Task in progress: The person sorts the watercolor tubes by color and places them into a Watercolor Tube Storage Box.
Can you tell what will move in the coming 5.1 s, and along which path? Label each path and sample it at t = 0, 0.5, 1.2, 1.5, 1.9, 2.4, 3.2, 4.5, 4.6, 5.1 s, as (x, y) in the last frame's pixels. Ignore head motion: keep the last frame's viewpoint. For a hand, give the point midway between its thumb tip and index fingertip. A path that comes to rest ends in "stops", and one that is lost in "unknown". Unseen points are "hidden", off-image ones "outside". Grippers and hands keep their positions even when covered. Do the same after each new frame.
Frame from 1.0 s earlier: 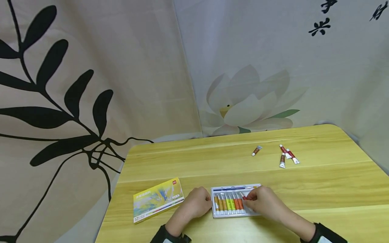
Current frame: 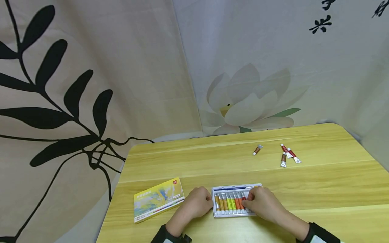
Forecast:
dark red paint tube: (294, 155) (294, 155) (294, 155) (294, 155) (294, 155) (294, 155) (296, 158) (299, 162) (300, 162) (294, 159)
right hand: (244, 205) (245, 207) (246, 209) (245, 208) (253, 190) (285, 157) (296, 158) (297, 165) (297, 165) (290, 163)

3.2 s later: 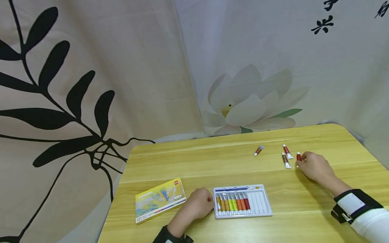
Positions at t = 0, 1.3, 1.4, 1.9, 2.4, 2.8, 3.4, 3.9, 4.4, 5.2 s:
dark red paint tube: (298, 159) (301, 163) (302, 163) (296, 160) (271, 174) (254, 195) (253, 201) stops
right hand: (298, 159) (299, 166) (299, 166) (292, 164) (266, 176) (249, 198) (247, 205) (249, 205) stops

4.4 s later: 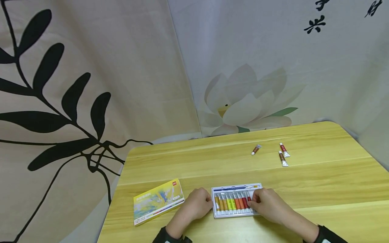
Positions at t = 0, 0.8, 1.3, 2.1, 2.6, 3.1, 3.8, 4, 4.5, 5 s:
crimson paint tube: (284, 149) (284, 149) (284, 149) (284, 149) (283, 148) (285, 148) (294, 155) (292, 154) (296, 156) (294, 159)
right hand: (249, 205) (248, 205) (248, 205) (252, 193) (278, 155) (285, 153) (291, 157) (294, 154) (295, 159) (293, 162)

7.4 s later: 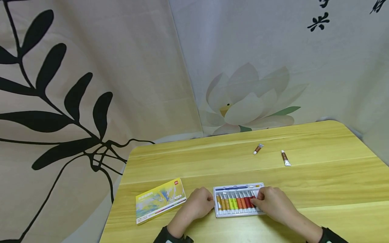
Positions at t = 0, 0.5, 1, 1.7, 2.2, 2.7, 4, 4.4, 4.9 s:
right hand: (253, 203) (254, 204) (255, 205) (255, 205) (254, 205) (256, 199) (287, 159) (287, 163) (286, 166)

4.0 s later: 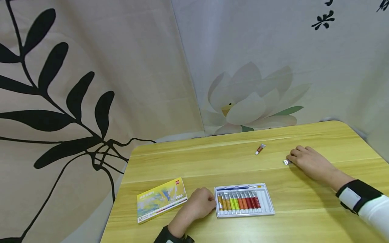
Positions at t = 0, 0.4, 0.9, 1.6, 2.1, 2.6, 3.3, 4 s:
dark brown paint tube: (289, 161) (292, 161) (291, 163) (276, 180) (264, 195) (260, 199) stops
right hand: (290, 159) (289, 164) (288, 166) (272, 183) (260, 197) (256, 201) (260, 203) (260, 206)

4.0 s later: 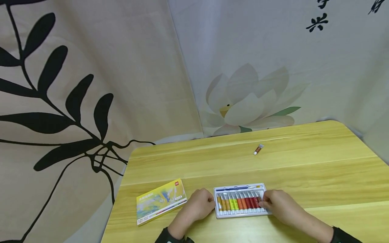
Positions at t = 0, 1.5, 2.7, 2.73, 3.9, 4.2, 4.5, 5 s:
reddish brown paint tube: (258, 149) (258, 149) (266, 154) (266, 155) (273, 158) (275, 162) (276, 165) (273, 171)
right hand: (259, 206) (260, 179) (261, 159) (262, 159) (272, 160) (275, 163) (274, 166) (272, 173)

